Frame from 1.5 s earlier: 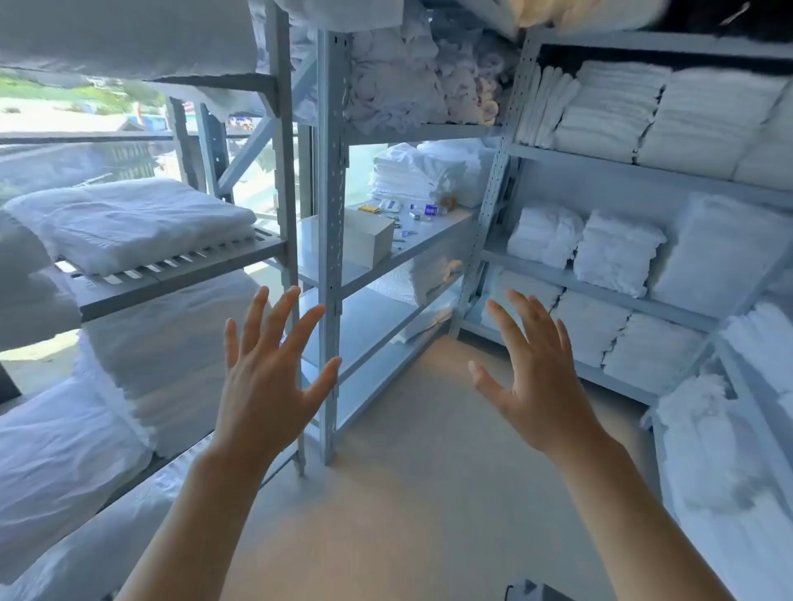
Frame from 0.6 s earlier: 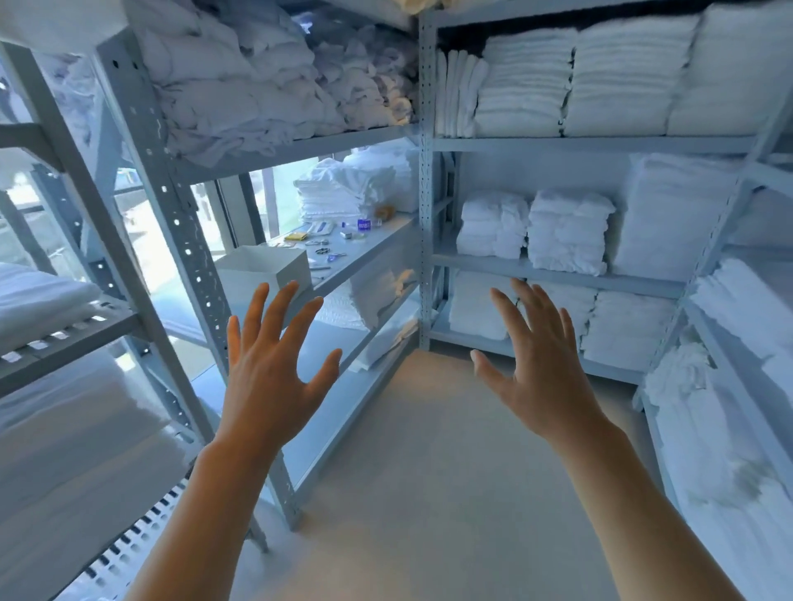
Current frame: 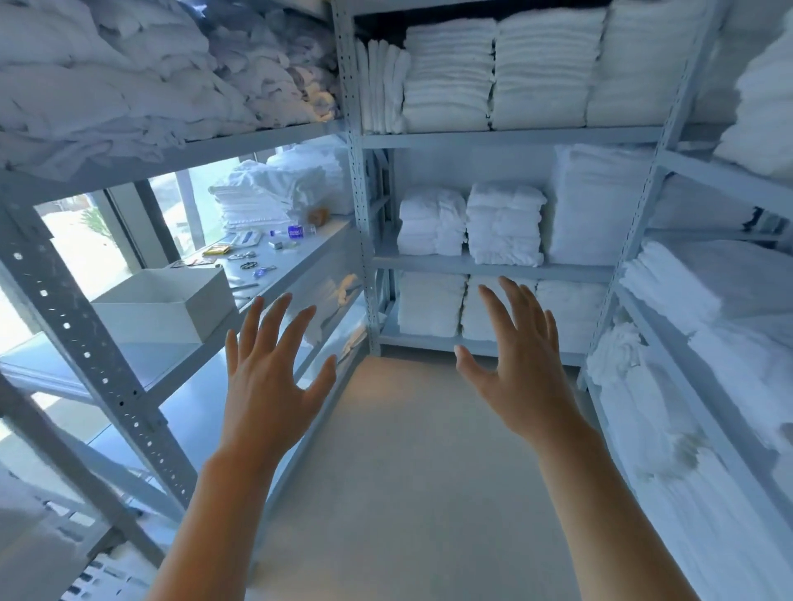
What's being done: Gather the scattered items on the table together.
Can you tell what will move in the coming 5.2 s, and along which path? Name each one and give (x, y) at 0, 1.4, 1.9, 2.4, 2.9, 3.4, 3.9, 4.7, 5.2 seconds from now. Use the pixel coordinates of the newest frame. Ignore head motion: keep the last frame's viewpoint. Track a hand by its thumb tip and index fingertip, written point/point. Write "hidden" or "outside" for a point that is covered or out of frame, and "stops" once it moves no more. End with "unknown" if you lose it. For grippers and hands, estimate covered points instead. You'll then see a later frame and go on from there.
left hand: (331, 358)/(311, 311) (293, 269)/(283, 243) (377, 240)/(368, 218) (427, 222)/(419, 201) (445, 207)/(439, 188) (434, 191)/(429, 173) (398, 187)/(393, 175) (391, 183)/(383, 173) (382, 178)/(371, 169)
right hand: (461, 346)/(486, 289) (380, 258)/(395, 224) (457, 234)/(473, 206) (498, 221)/(514, 196) (507, 211)/(523, 188) (483, 188)/(498, 169) (445, 182)/(457, 165) (434, 177)/(439, 162) (418, 172)/(420, 160)

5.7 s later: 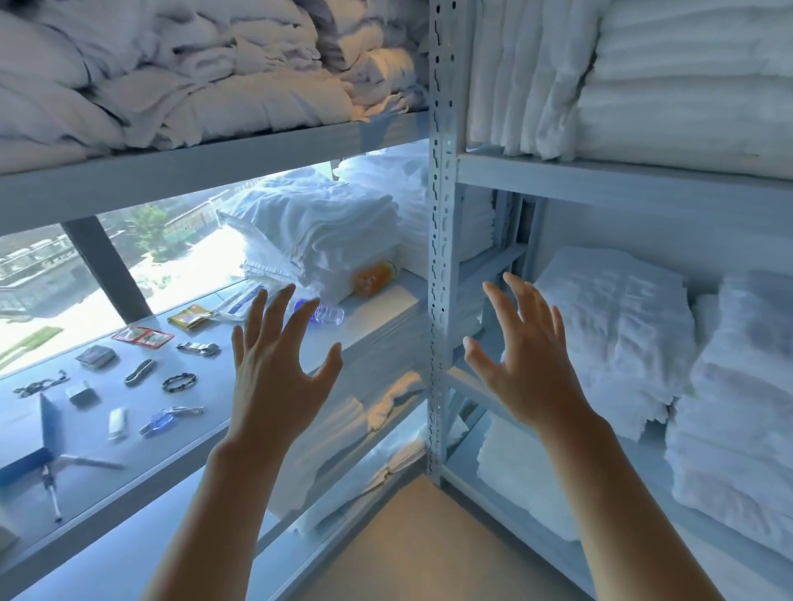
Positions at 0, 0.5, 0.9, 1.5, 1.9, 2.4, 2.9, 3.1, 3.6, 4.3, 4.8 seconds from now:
white earbud case: (259, 334) (259, 334) (259, 334) (259, 334) (259, 334) (259, 334) (259, 334) (259, 334) (259, 334) (251, 335) (204, 361)
clear tape roll: (283, 339) (283, 339) (283, 339) (283, 339) (283, 339) (283, 339) hidden hidden hidden hidden (242, 352)
small white translucent packet: (116, 424) (116, 424) (116, 424) (116, 424) (116, 424) (116, 424) (116, 424) (116, 424) (116, 424) (145, 401) (170, 396)
left hand: (332, 347)/(316, 304) (279, 299)/(266, 266) (203, 309)/(191, 280) (163, 342)/(147, 323) (200, 330)/(181, 314) (202, 339)/(181, 326) (158, 381)/(135, 369) (152, 399)/(130, 386) (160, 419)/(140, 408) (193, 398)/(172, 388) (205, 393)/(190, 388)
right hand: (467, 337)/(488, 286) (386, 284)/(409, 241) (301, 290)/(315, 250) (242, 305)/(252, 273) (269, 292)/(273, 267) (272, 304)/(271, 281) (240, 332)/(240, 310) (241, 340)/(241, 318) (244, 358)/(245, 333) (248, 362)/(245, 336) (209, 386)/(200, 366)

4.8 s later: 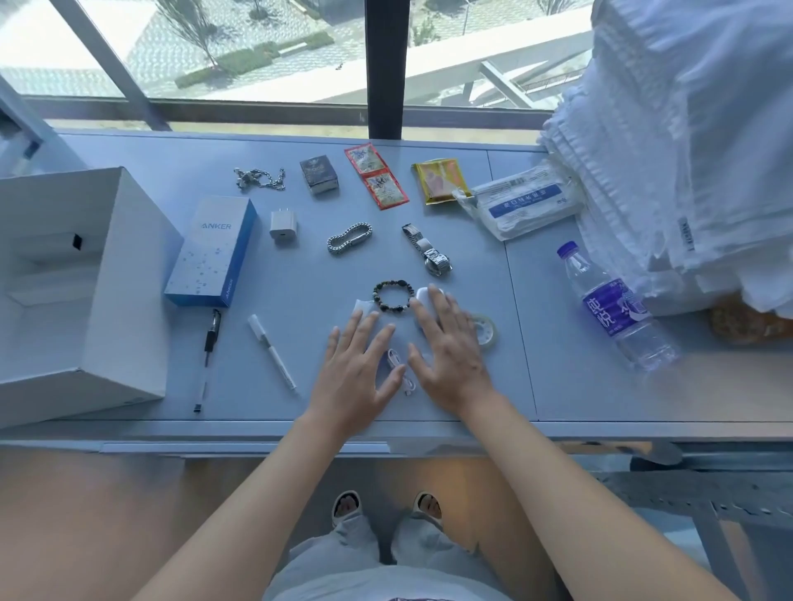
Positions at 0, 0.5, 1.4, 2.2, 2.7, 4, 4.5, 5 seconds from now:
white earbud case: (425, 299) (371, 312) (370, 320) (385, 323) stops
clear tape roll: (481, 331) (428, 336) hidden (430, 362) (435, 357) stops
coiled white cable: (401, 373) (394, 377) (383, 384) (390, 375) stops
small white translucent packet: (363, 310) (350, 326) stops
white pen: (273, 353) (275, 359) (311, 320) (320, 354) (326, 379) stops
black pen: (207, 358) (207, 358) (296, 318) (338, 319) hidden (318, 354) stops
dark beaded bracelet: (393, 295) (393, 295) (369, 285) (417, 315) stops
thick silver chain bracelet: (349, 238) (349, 238) (349, 238) (349, 238) (349, 238) (270, 329) (276, 343) (285, 356)
silver wristwatch: (429, 252) (429, 252) (429, 252) (429, 252) (421, 243) (311, 293) (305, 344) (308, 368)
left hand: (401, 363)/(388, 325) (294, 366)/(283, 332) (346, 369)/(329, 327) (377, 377)/(356, 332) (371, 312)/(359, 276) (265, 391)/(259, 349) (301, 409)/(282, 363) (297, 418)/(287, 374)
right hand: (411, 347)/(416, 301) (368, 354)/(362, 317) (358, 334)/(365, 289) (415, 358)/(418, 327) (419, 293)/(429, 256) (322, 316)/(307, 297) (329, 378)/(303, 359) (312, 374)/(303, 366)

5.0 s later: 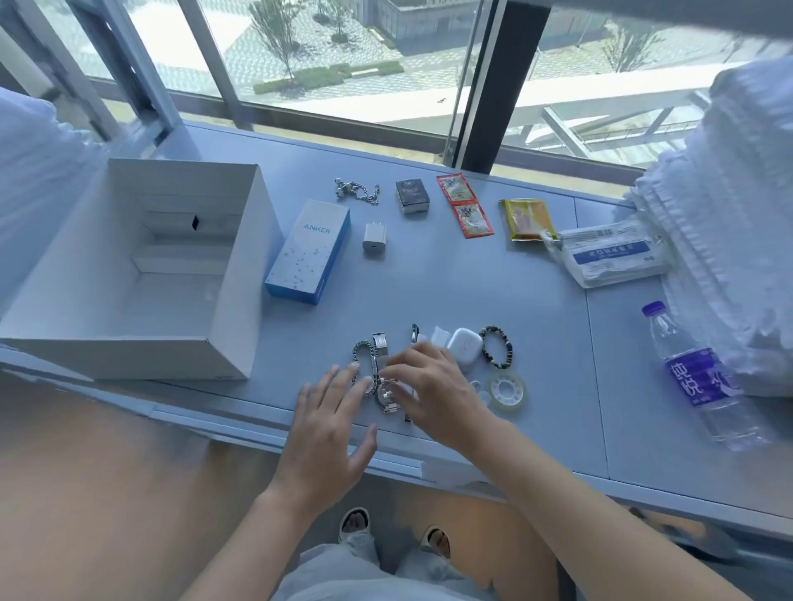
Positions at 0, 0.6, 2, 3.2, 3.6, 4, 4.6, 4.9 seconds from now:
blue and white Anker box: (309, 250) (307, 248) (324, 336) (355, 341) stops
white charger cube: (374, 237) (369, 235) (398, 321) stops
red twin sachet: (465, 204) (465, 204) (465, 204) (467, 234) (473, 276) (473, 278) (476, 290) (472, 294)
left hand: (373, 425)/(366, 380) (335, 308)/(317, 267) (373, 358)/(365, 317) (448, 263)/(448, 232) (465, 284)/(467, 251) (458, 277)/(461, 255) (463, 286)/(464, 273) (460, 275)/(456, 278)
right hand: (392, 384)/(384, 375) (369, 269)/(371, 230) (415, 318)/(400, 292) (463, 273)/(464, 257) (480, 296)/(489, 262) (474, 287)/(483, 256) (472, 295)/(477, 272) (475, 289)/(477, 278)

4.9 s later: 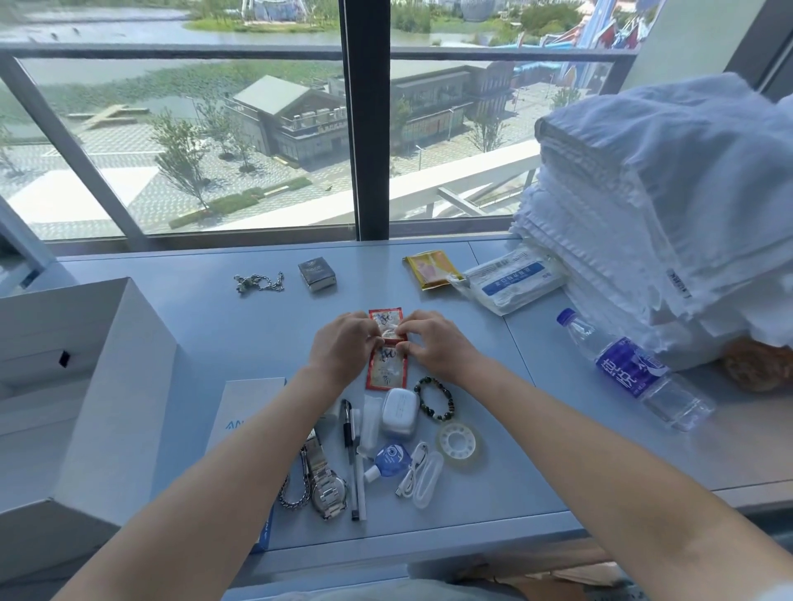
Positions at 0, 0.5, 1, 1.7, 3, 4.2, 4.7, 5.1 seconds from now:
red twin sachet: (387, 348) (393, 320) (382, 358) (374, 357) stops
yellow snack packet: (431, 270) (431, 270) (431, 270) (431, 270) (439, 309) (440, 351) (425, 352) (389, 337)
white and blue plastic pack: (513, 280) (513, 280) (513, 280) (522, 274) (499, 306) (499, 404) (489, 434) (489, 434)
left hand: (379, 335)/(377, 339) (371, 295)/(373, 302) (359, 329)/(359, 337) (399, 316)/(397, 291) (431, 357)/(442, 325) (406, 393)/(419, 358) (366, 368)/(369, 334) (309, 342)/(305, 312)
right hand: (399, 345)/(399, 334) (403, 319)/(398, 301) (389, 352)/(389, 330) (455, 305)/(461, 275) (492, 334)/(491, 309) (502, 441)/(485, 400) (428, 372)/(414, 342) (366, 339)/(356, 310)

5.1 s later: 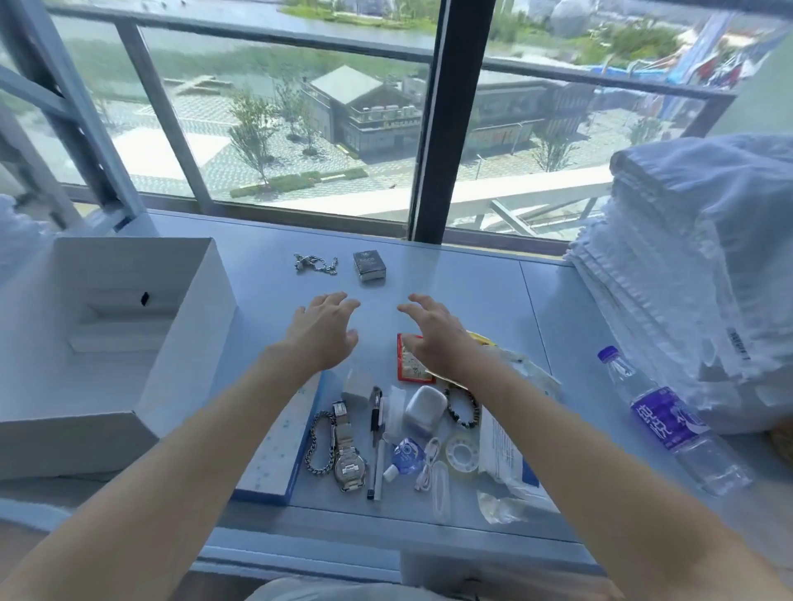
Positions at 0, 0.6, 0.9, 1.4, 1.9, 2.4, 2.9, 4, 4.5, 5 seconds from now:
silver link chain: (316, 264) (316, 264) (328, 264) (323, 281) hidden hidden hidden (377, 361) stops
small dark grey box: (369, 265) (369, 265) (368, 264) (364, 263) (365, 297) (370, 334) (378, 338) (401, 346) stops
water bottle with purple label: (668, 418) (668, 418) (668, 418) (668, 418) (668, 418) (668, 418) (668, 418) (642, 396) (535, 336) (511, 329)
left hand: (354, 327)/(355, 299) (337, 315)/(316, 263) (335, 318)/(324, 249) (332, 319)/(324, 286) (327, 332)/(340, 339) (336, 364)/(360, 370) (366, 364)/(386, 351) (625, 452)/(625, 411) (521, 417)/(513, 378) (510, 404)/(501, 365)
right hand: (407, 336)/(402, 306) (375, 329)/(370, 273) (377, 330)/(369, 275) (378, 328)/(359, 258) (393, 317)/(358, 303) (399, 354)/(361, 331) (415, 369)/(380, 340) (664, 431)/(647, 383) (551, 361)/(538, 325) (522, 355)/(509, 317)

